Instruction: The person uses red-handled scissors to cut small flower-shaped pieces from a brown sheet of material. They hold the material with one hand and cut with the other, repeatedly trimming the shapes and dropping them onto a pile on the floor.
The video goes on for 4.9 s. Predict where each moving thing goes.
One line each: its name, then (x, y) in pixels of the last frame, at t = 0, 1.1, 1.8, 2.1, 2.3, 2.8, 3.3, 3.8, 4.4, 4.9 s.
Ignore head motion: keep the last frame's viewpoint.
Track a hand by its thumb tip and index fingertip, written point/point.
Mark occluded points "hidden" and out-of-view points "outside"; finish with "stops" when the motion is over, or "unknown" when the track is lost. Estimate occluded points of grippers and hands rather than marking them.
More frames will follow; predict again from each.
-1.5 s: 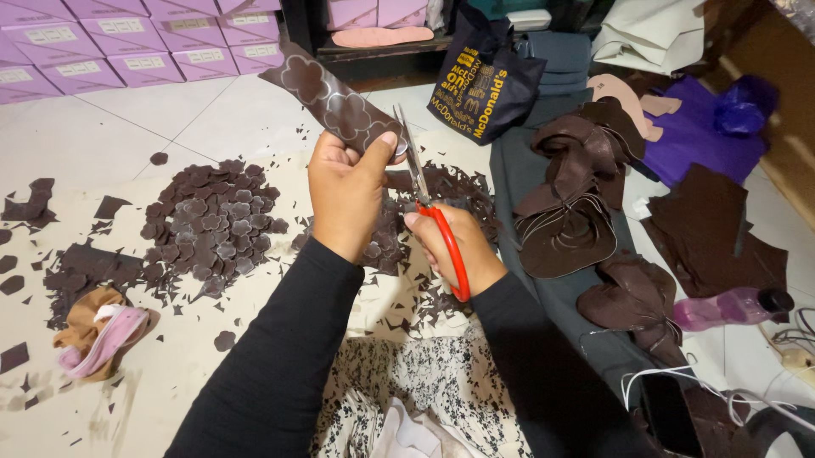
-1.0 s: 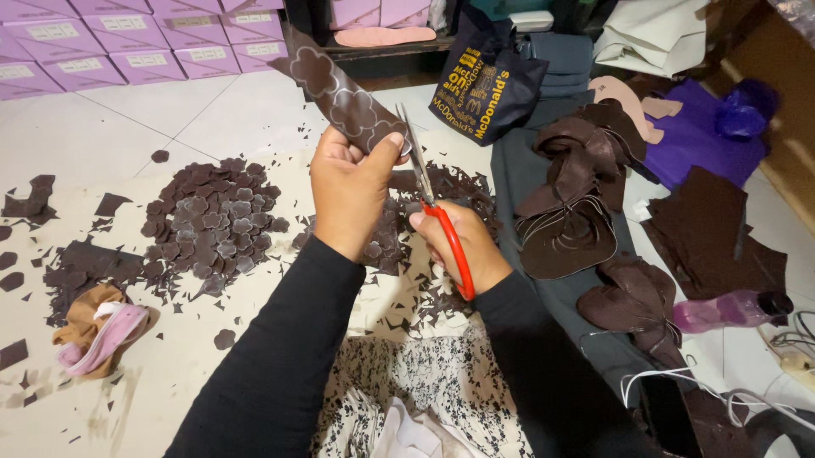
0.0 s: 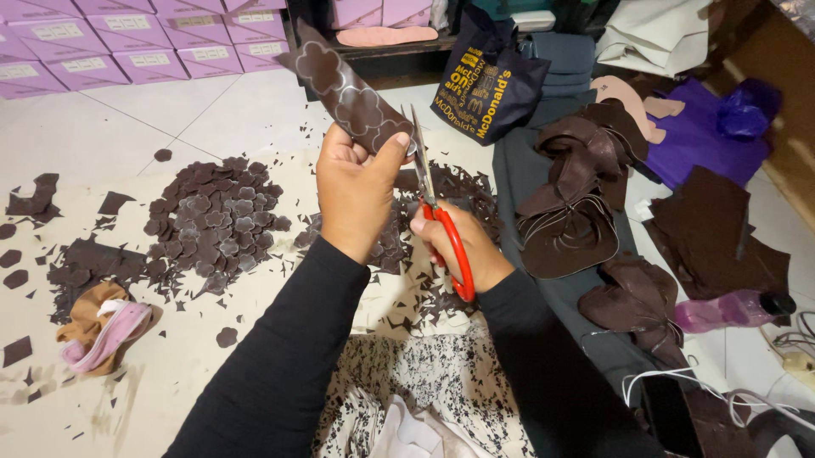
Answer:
red-handled scissors: (433, 207) (458, 198) (469, 198) (471, 199) (476, 194) (463, 193) (476, 191) (469, 204) (483, 195) (481, 194)
brown sheet strip with flower outlines: (349, 98) (385, 86) (404, 85) (404, 93) (402, 100) (387, 122) (441, 100) (427, 84) (483, 88) (482, 88)
left hand: (400, 137)/(385, 118) (419, 130)/(402, 114) (438, 134)/(421, 118) (441, 136)/(429, 116) (449, 134)/(437, 122) (440, 140)/(431, 127) (428, 139)/(416, 123) (413, 125)/(404, 124) (455, 134)/(444, 134) (454, 134)/(444, 136)
right hand: (418, 220)/(419, 228) (445, 212)/(460, 227) (457, 212)/(466, 226) (458, 214)/(462, 224) (463, 209)/(461, 217) (449, 208)/(454, 225) (457, 207)/(457, 218) (455, 219)/(466, 241) (470, 208)/(472, 222) (470, 207)/(473, 222)

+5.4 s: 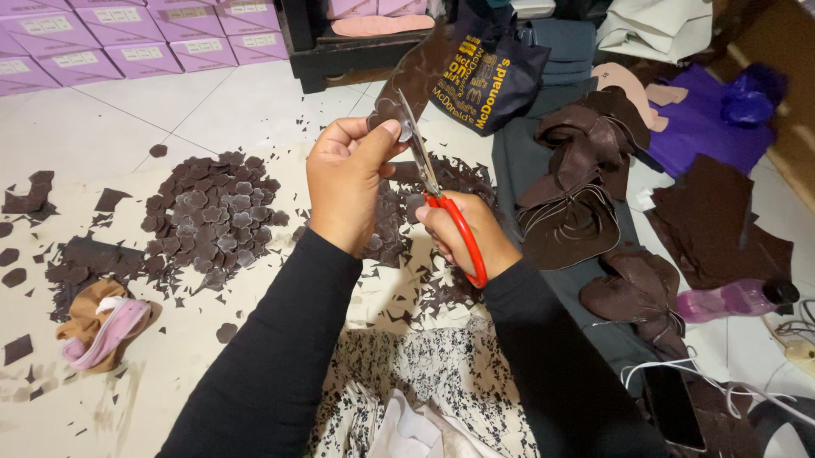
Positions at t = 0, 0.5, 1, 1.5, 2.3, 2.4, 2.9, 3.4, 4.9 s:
brown sheet strip with flower outlines: (416, 76) (432, 75) (428, 73) (428, 77) (428, 77) (427, 73) (419, 69) (412, 71) (444, 89)
left hand: (389, 127)/(381, 126) (397, 128)/(387, 130) (392, 125)/(382, 127) (385, 122)/(377, 124) (403, 130)/(399, 130) (402, 130)/(398, 131) (403, 131)/(399, 136) (409, 131)/(405, 135) (400, 126)/(404, 136)
right hand: (423, 211)/(431, 229) (426, 210)/(427, 219) (422, 206)/(431, 221) (421, 208)/(431, 222) (429, 204)/(427, 214) (428, 204)/(427, 212) (427, 200)/(431, 214) (420, 196)/(423, 211) (426, 202)/(432, 215)

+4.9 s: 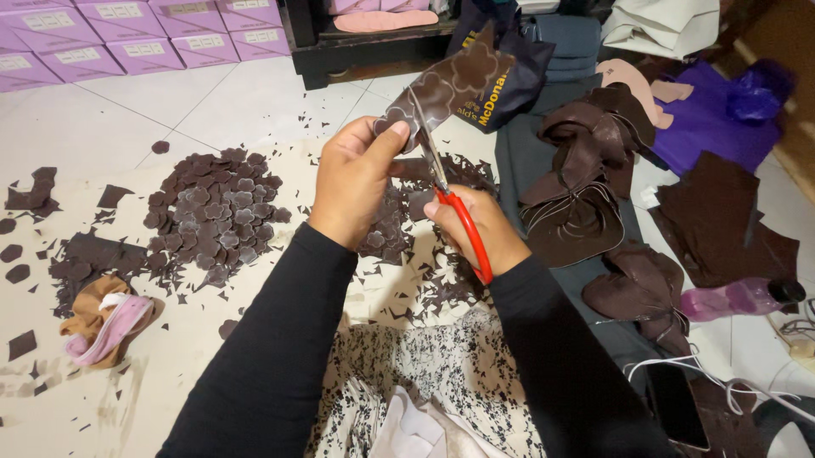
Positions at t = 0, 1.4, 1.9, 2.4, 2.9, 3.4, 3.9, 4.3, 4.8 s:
red-handled scissors: (443, 192) (445, 195) (428, 184) (451, 203) (456, 213) (425, 184) (430, 185) (441, 192) (418, 171)
brown sheet strip with flower outlines: (448, 84) (464, 139) (439, 142) (471, 162) (480, 164) (443, 144) (450, 153) (468, 142) (436, 117)
small brown flower cutout: hidden (400, 134) (386, 131) (402, 140) (402, 139) (383, 129) (391, 130) (402, 130) (391, 123)
left hand: (401, 126)/(405, 136) (403, 136)/(405, 147) (393, 131)/(393, 141) (411, 145)/(413, 156) (412, 143)/(417, 156) (389, 129)/(393, 135) (400, 129)/(409, 138) (404, 131)/(413, 141) (392, 122)/(398, 130)
right hand: (429, 207)/(435, 220) (431, 209)/(439, 224) (418, 200)/(427, 214) (442, 224)/(453, 243) (449, 244)/(457, 254) (416, 200)/(422, 213) (423, 206)/(430, 222) (428, 208)/(429, 220) (405, 186)/(410, 198)

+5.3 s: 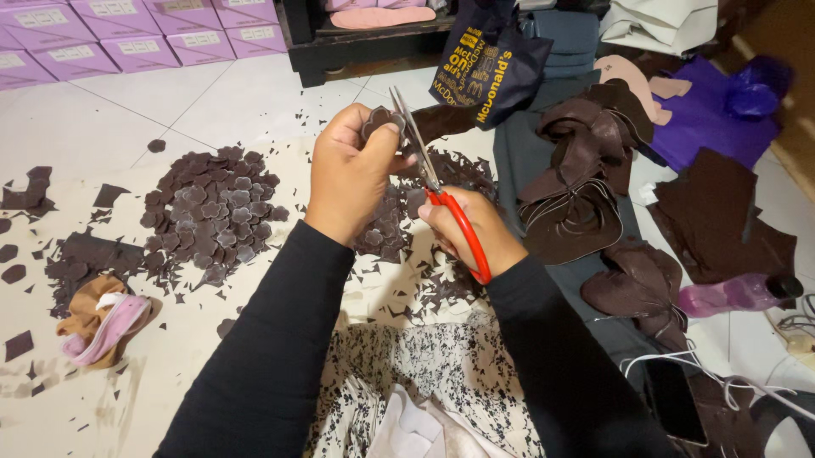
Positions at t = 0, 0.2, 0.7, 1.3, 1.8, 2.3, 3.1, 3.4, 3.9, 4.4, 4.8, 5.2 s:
red-handled scissors: (434, 190) (436, 193) (433, 186) (494, 147) (496, 142) (552, 163) (539, 162) (550, 162) (574, 158) (481, 195) (453, 206) (462, 212)
brown sheet strip with flower outlines: (442, 122) (448, 133) (453, 134) (423, 147) (435, 158) (483, 192) (457, 185) (463, 181) (459, 167) (400, 134) (379, 128) (387, 114)
small brown flower cutout: (385, 127) (385, 130) (387, 128) (382, 133) (379, 136) (270, 166) hidden hidden hidden hidden hidden hidden
left hand: (393, 124)/(394, 136) (392, 128)/(389, 142) (400, 131)/(390, 129) (395, 138)/(385, 135) (378, 131)/(404, 123) (266, 137)/(279, 124) (392, 106)/(433, 155) (483, 179)/(479, 175) (453, 157)/(456, 165) (421, 141)/(407, 129) (401, 133)/(405, 146) (413, 133)/(395, 111)
right hand: (424, 210)/(431, 223) (425, 211)/(434, 226) (421, 204)/(430, 222) (441, 161)/(470, 155) (454, 160)/(470, 157) (502, 193)/(517, 192) (485, 198)/(502, 189) (489, 192)/(510, 187) (504, 176)/(526, 174) (444, 211)/(458, 219) (427, 229)/(435, 237) (435, 236)/(449, 244)

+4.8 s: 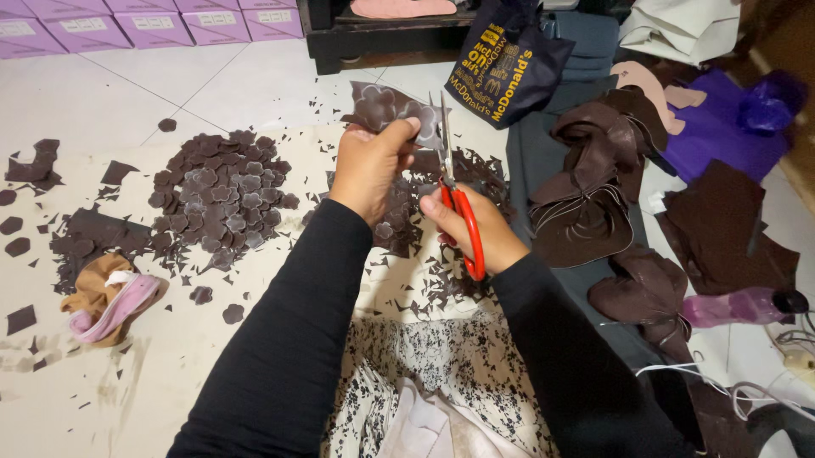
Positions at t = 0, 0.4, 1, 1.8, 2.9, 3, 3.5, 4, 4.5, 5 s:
red-handled scissors: (450, 184) (456, 189) (462, 187) (467, 185) stops
brown sheet strip with flower outlines: (396, 114) (403, 104) (410, 101) (407, 96) (414, 113) (417, 115) (421, 117) (421, 122) (411, 121) (409, 120)
left hand: (413, 120)/(415, 131) (423, 121)/(410, 102) (430, 119)/(416, 103) (432, 112)/(418, 97) (437, 118)/(433, 109) (439, 119)/(433, 108) (441, 124)/(434, 112) (445, 121)/(443, 116) (434, 124)/(430, 120) (433, 119)/(426, 113)
right hand: (426, 200)/(433, 210) (433, 206)/(444, 216) (449, 189)/(446, 216) (456, 185)/(458, 217) (459, 182)/(456, 211) (461, 181)/(454, 210) (459, 181)/(452, 209) (458, 176)/(457, 213) (459, 185)/(453, 214) (457, 179)/(461, 216)

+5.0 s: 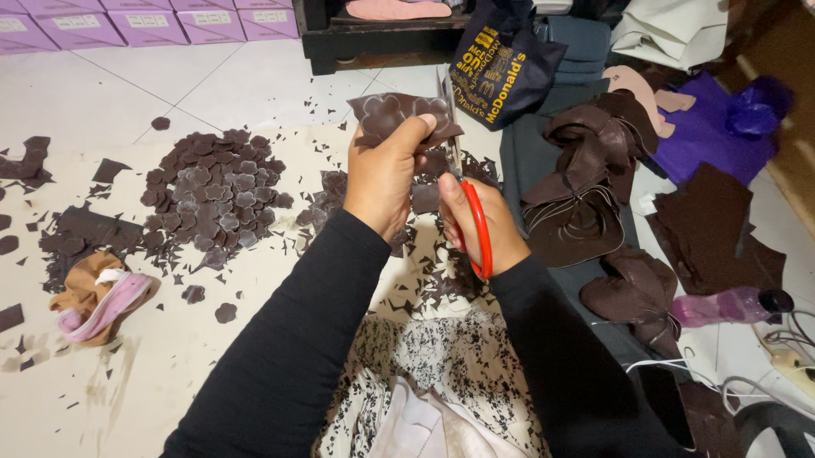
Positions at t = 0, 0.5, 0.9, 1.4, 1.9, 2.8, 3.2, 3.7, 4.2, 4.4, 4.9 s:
red-handled scissors: (460, 179) (457, 179) (458, 181) (459, 183) (461, 180) (459, 178) (460, 183) (456, 186) (459, 186) (461, 182) (483, 161)
brown sheet strip with flower outlines: (402, 118) (397, 114) (399, 115) (399, 117) (401, 115) (399, 116) (389, 107) (394, 109) (392, 107) (373, 91) (414, 129)
left hand: (426, 118)/(419, 112) (426, 113)/(413, 103) (426, 116)/(415, 103) (429, 118)/(411, 102) (430, 115)/(417, 104) (429, 115)/(414, 105) (417, 115)/(404, 103) (417, 120)/(406, 105) (416, 119)/(403, 103) (410, 108)/(402, 97) (436, 167)/(438, 140)
right hand: (449, 177)/(453, 214) (451, 185)/(444, 211) (447, 188)/(448, 210) (445, 185)/(449, 213) (453, 178)/(447, 212) (453, 175)/(450, 215) (447, 183)/(459, 222) (447, 187)/(456, 221) (448, 186)/(460, 225) (447, 182)/(458, 223) (455, 172)/(452, 188)

